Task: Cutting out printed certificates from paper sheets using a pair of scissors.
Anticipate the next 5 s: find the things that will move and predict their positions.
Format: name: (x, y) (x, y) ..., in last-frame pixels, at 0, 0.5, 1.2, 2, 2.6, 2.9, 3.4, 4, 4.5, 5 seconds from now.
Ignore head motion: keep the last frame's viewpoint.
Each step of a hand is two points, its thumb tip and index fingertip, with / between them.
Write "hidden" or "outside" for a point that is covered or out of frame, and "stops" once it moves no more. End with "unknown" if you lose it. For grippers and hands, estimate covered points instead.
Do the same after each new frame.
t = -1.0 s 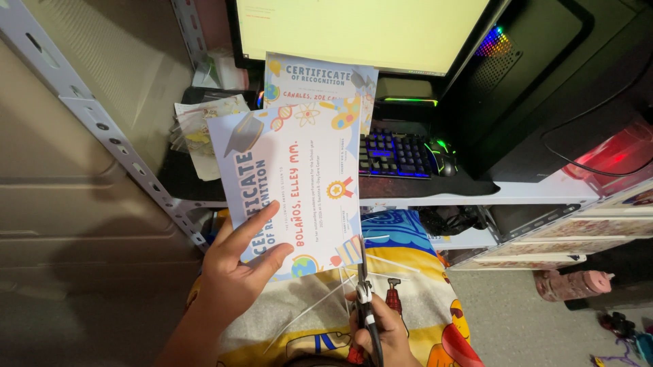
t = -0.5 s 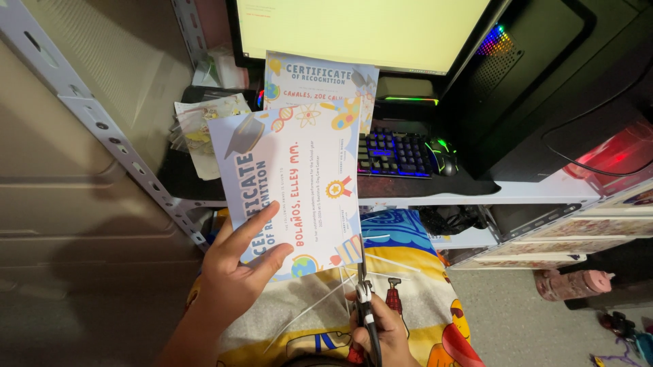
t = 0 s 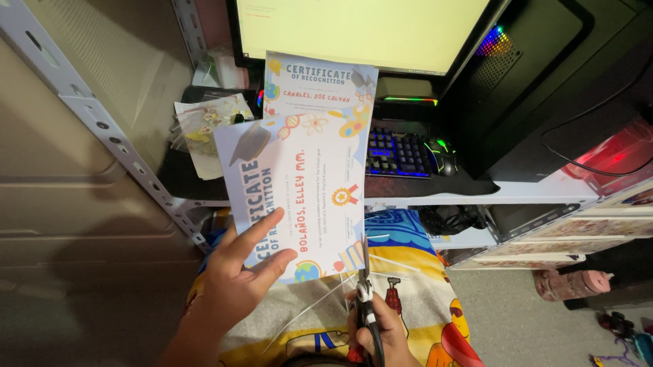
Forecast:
colorful printed certificate (Bolaños): (300, 197) (303, 204) (313, 220) (321, 230) (322, 229) (312, 230) (321, 254) (319, 254) (323, 263) (324, 262)
black and white scissors: (365, 290) (366, 289) (370, 292) (377, 292) (374, 316) (370, 312) (378, 265) (378, 266) (382, 274) (382, 284)
left hand: (289, 255)/(277, 216) (291, 261)/(280, 222) (296, 276)/(291, 235) (302, 282)/(299, 240) (304, 283)/(301, 241) (298, 272)/(287, 224) (304, 279)/(304, 240) (303, 279)/(302, 238) (306, 285)/(307, 243) (307, 285)/(308, 242)
right hand: (362, 336)/(346, 296) (359, 329)/(348, 295) (362, 325)/(350, 290) (361, 318)/(354, 283) (357, 311)/(355, 285) (355, 318)/(355, 283) (353, 314)/(356, 276) (353, 318)/(358, 275) (354, 314)/(362, 272) (353, 313)/(357, 279)

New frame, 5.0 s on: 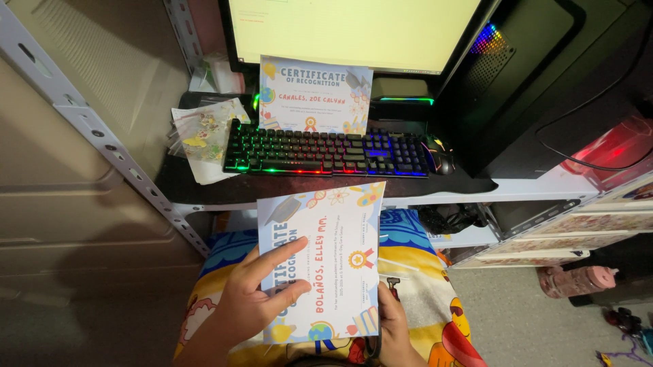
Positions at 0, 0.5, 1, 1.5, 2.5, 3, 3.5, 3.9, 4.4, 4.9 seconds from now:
colorful printed certificate (Bolaños): (320, 265) (326, 275) (326, 277) (330, 287) (331, 286) (332, 287) (301, 222) (278, 149) (319, 94) (320, 98)
black and white scissors: (381, 285) (387, 255) (387, 250) (393, 242) (395, 239) (394, 245) (389, 274) (340, 294) (341, 291) (413, 273)
left hand: (304, 288)/(304, 245) (307, 296)/(309, 254) (308, 298)/(310, 255) (311, 306)/(313, 263) (312, 307)/(316, 263) (312, 307)/(314, 263) (281, 236)/(256, 175) (264, 127)/(250, 123) (316, 75)/(311, 51) (308, 243)/(317, 211)
right hand: (352, 315)/(355, 281) (355, 317)/(367, 268) (353, 320)/(366, 272) (357, 312)/(369, 266) (358, 307)/(371, 265) (361, 303)/(372, 267) (371, 300)/(375, 279) (348, 324)/(348, 289) (351, 300)/(347, 287) (411, 281)/(394, 275)

